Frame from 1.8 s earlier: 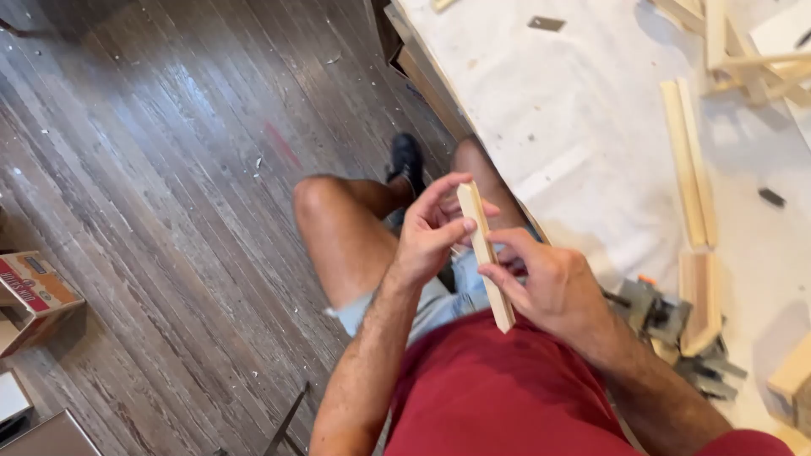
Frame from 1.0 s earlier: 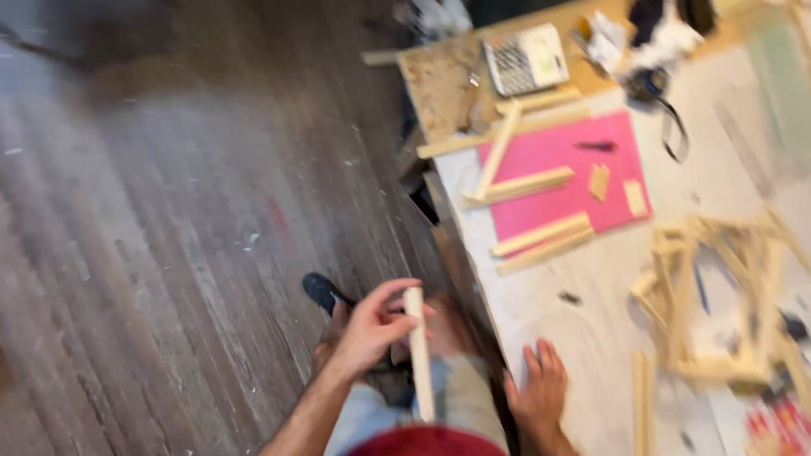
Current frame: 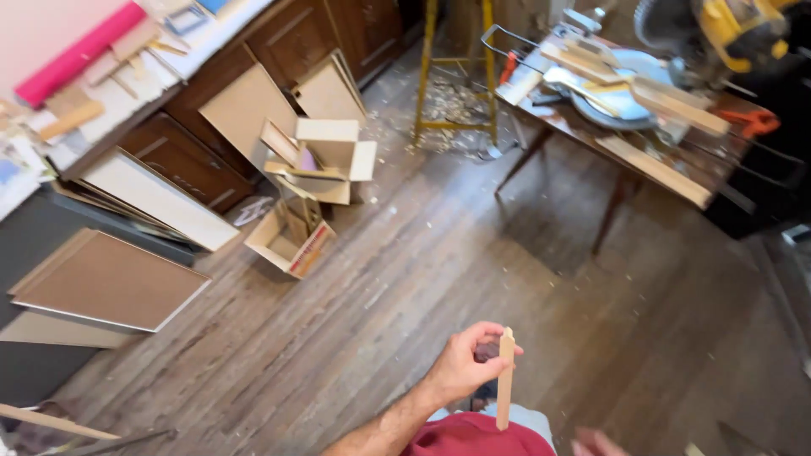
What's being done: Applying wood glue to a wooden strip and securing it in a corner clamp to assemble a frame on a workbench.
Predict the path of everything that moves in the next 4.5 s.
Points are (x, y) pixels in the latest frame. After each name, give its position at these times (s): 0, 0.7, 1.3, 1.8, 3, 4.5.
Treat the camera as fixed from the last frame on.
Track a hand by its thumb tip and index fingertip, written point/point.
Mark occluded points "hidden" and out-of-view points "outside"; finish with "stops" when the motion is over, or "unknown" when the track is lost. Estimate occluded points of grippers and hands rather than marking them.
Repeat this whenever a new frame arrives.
short mitered wooden strip: (503, 377) (376, 76) outside outside outside outside
short mitered wooden strip: (509, 379) (380, 75) outside outside outside outside
left hand: (502, 360)/(504, 338) (372, 67)/(373, 60) outside outside outside outside
right hand: (563, 410)/(564, 396) (376, 89)/(383, 96) outside outside outside outside

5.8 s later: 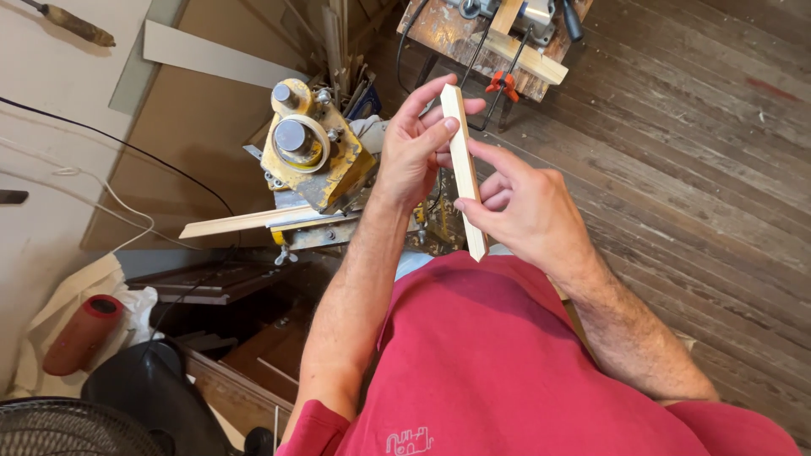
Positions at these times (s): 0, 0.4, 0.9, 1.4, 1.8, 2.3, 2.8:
short mitered wooden strip: (461, 172) (441, 196) (280, 176) (219, 185) (226, 193) (201, 188) (234, 195)
short mitered wooden strip: (469, 171) (448, 194) (393, 169) (318, 173) (321, 155) (245, 107) (224, 94)
left hand: (457, 122)/(455, 79) (447, 198)/(436, 161) (276, 191)/(273, 167) (230, 196)/(216, 173) (235, 201)/(218, 182) (206, 192)/(210, 182) (233, 203)/(242, 188)
right hand: (460, 208)/(461, 143) (449, 229)/(452, 181) (386, 198)/(397, 176) (307, 208)/(323, 184) (309, 190)/(319, 158) (234, 98)/(232, 91) (214, 101)/(215, 82)

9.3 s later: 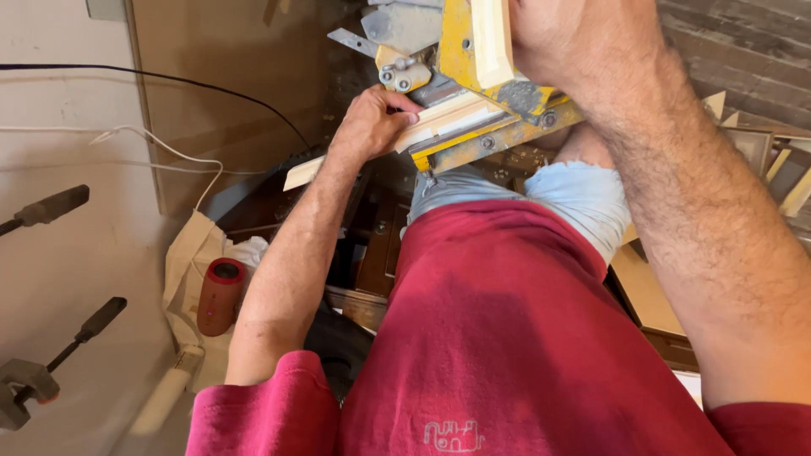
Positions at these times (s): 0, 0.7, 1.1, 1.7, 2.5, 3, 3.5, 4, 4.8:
short mitered wooden strip: (424, 109) (344, 116) (408, 143) (392, 133) (424, 162) (426, 159) (396, 119) (443, 143) (457, 183)
short mitered wooden strip: hidden (477, 169) (420, 137) (428, 136) (434, 156) (435, 155) (405, 115) (452, 139) (471, 176)
left hand: (415, 115)/(422, 113) (351, 138)/(323, 84) (422, 162)/(372, 98) (411, 159)/(366, 100) (420, 144)/(401, 129) (422, 126)/(393, 68) (378, 68)/(342, 1) (430, 92)/(398, 17) (424, 129)/(395, 59)

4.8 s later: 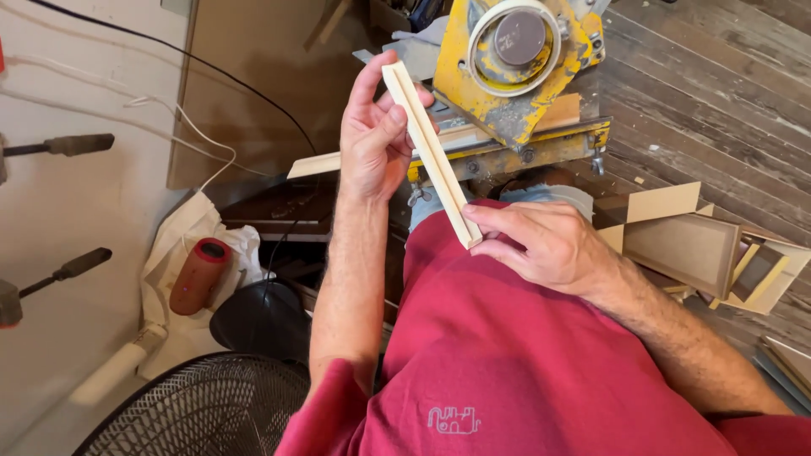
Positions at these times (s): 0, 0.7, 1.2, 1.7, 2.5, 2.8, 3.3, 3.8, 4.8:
short mitered wooden strip: (426, 157) (455, 178) (783, 159) outside outside outside hidden hidden hidden
short mitered wooden strip: (438, 153) (463, 175) (789, 163) outside outside outside hidden hidden hidden
left hand: (406, 108)/(394, 54) (443, 168)/(410, 109) outside outside unknown
right hand: (472, 249)/(469, 212) (492, 250)/(494, 183) (716, 174)/(719, 171) outside outside outside unknown

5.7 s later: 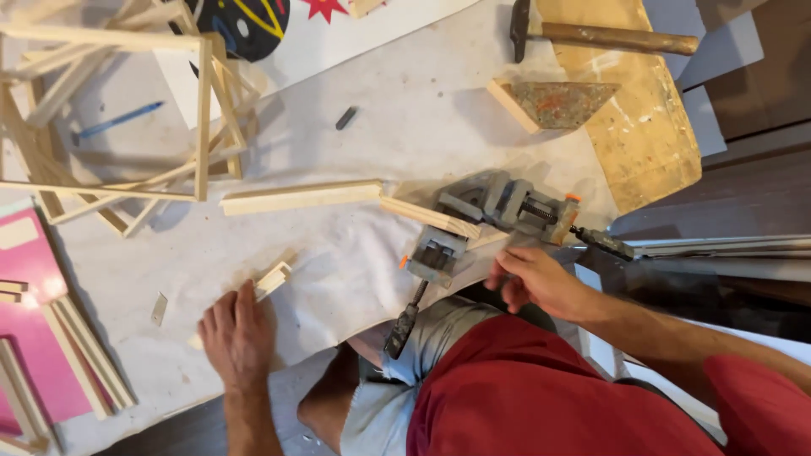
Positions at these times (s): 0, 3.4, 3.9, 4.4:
short mitered wooden strip: (243, 300) (316, 256) stops
short mitered wooden strip: (248, 307) (336, 287) stops
long mitered wooden strip: (302, 201) (302, 184) (278, 262) (279, 347)
left hand: (244, 295)/(249, 282) (301, 196)/(312, 184) (303, 290)/(271, 297) (267, 372)/(281, 353)

